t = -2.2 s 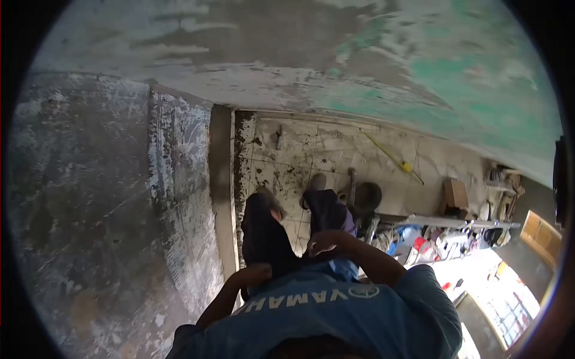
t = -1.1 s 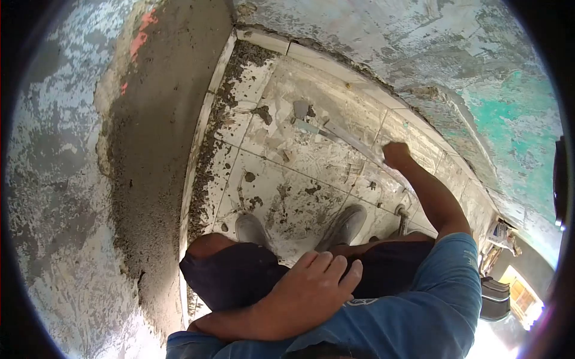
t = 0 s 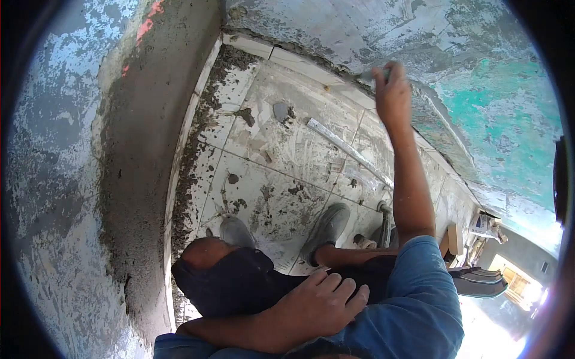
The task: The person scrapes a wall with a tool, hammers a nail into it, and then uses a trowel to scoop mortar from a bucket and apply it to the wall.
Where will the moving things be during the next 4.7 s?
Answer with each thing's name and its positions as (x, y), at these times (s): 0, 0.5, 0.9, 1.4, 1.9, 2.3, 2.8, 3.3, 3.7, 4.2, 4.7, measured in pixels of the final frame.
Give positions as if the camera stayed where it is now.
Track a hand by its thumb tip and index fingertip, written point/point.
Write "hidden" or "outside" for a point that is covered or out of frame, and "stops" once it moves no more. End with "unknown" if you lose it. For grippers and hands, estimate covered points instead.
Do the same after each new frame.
green-handled scraper: (381, 74) (358, 65) (356, 59) (350, 73) (364, 64) (364, 81) (378, 93) (405, 132) (381, 162) (386, 126) (348, 109)
left hand: (349, 317)/(363, 289) (352, 314)/(363, 291) (348, 311)/(363, 294) (348, 314)/(362, 297) (348, 323)/(363, 296) (350, 326)/(365, 298) (352, 326)/(365, 297) (356, 317)/(369, 286) (334, 282)/(337, 251) (319, 259)/(318, 231) (328, 250)/(322, 223)
right hand: (375, 69)/(387, 68) (352, 68)/(361, 63) (350, 64)/(359, 60) (347, 74)/(355, 68) (366, 65)/(375, 63) (365, 81)/(371, 77) (371, 90)/(378, 89) (413, 130)/(420, 131) (371, 170)/(368, 169) (375, 128)/(371, 129) (336, 114)/(337, 108)

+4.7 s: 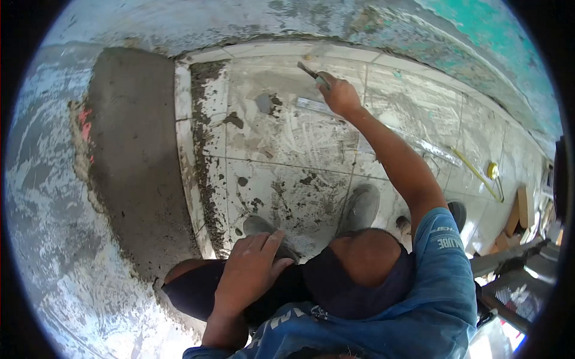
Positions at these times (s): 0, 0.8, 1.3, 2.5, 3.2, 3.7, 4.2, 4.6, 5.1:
green-handled scraper: (315, 76) (288, 77) (320, 69) (320, 69) (320, 69) (320, 69) (337, 67) (243, 56) (155, 76)
left hand: (289, 262)/(281, 233) (208, 291)/(188, 269) (99, 352)/outside (108, 353)/(101, 353) (103, 344)/(102, 355) (86, 327)/(74, 345) (87, 327)/(74, 343) (95, 340)/(94, 347) (93, 329)/(79, 339)
right hand: (318, 85)/(321, 77) (312, 82)/(304, 71) (281, 74)/(272, 65) (183, 75)/(170, 66) (182, 79)/(176, 72) (278, 107)/(277, 91) (345, 75)/(350, 66) (263, 63)/(258, 46) (173, 69)/(180, 65)

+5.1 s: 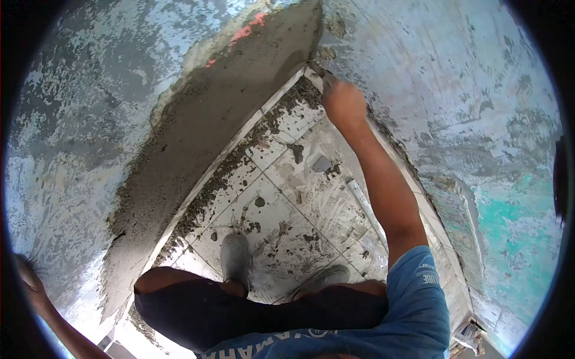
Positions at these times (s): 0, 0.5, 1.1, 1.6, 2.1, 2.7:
green-handled scraper: (323, 77) (323, 76) (340, 77) (357, 73) (391, 132) (413, 163)
right hand: (328, 84)/(330, 85) (329, 83)/(331, 83) (344, 81)/(344, 76) (355, 75)/(356, 65) (388, 136)/(388, 130) (409, 169)/(412, 159)

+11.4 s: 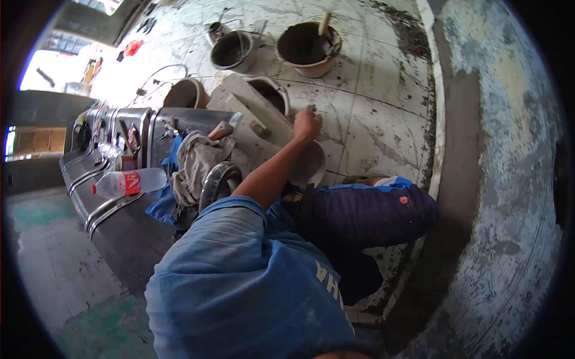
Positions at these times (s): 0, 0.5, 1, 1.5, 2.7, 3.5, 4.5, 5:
orange-handled trowel: (222, 131) (222, 131) (222, 131) hidden hidden (408, 282) hidden hidden
light grey rag: (198, 163) (198, 163) (188, 161) (182, 160) (119, 25) (192, 156) stops

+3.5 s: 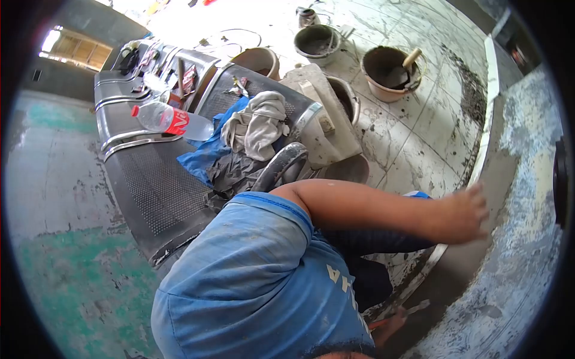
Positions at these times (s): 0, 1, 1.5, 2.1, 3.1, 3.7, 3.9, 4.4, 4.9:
orange-handled trowel: (402, 314) hidden hidden (362, 307) (358, 300) hidden hidden hidden hidden
left hand: (462, 245)/(474, 230) (386, 193)/(381, 188) (394, 202)/(387, 196) (413, 258)/(437, 225) (464, 152)/(459, 145) (467, 96)/(464, 96) (467, 91)/(466, 90) (465, 88)/(463, 89) (460, 109)/(458, 109)
right hand: (403, 307)/(400, 306) (371, 307)/(371, 311) (365, 311)/(365, 313) (365, 313)/(371, 314) (359, 309)/(363, 314) (428, 261)/(427, 264) (441, 254)/(438, 258) (443, 254)/(439, 261) (428, 273)/(422, 277)

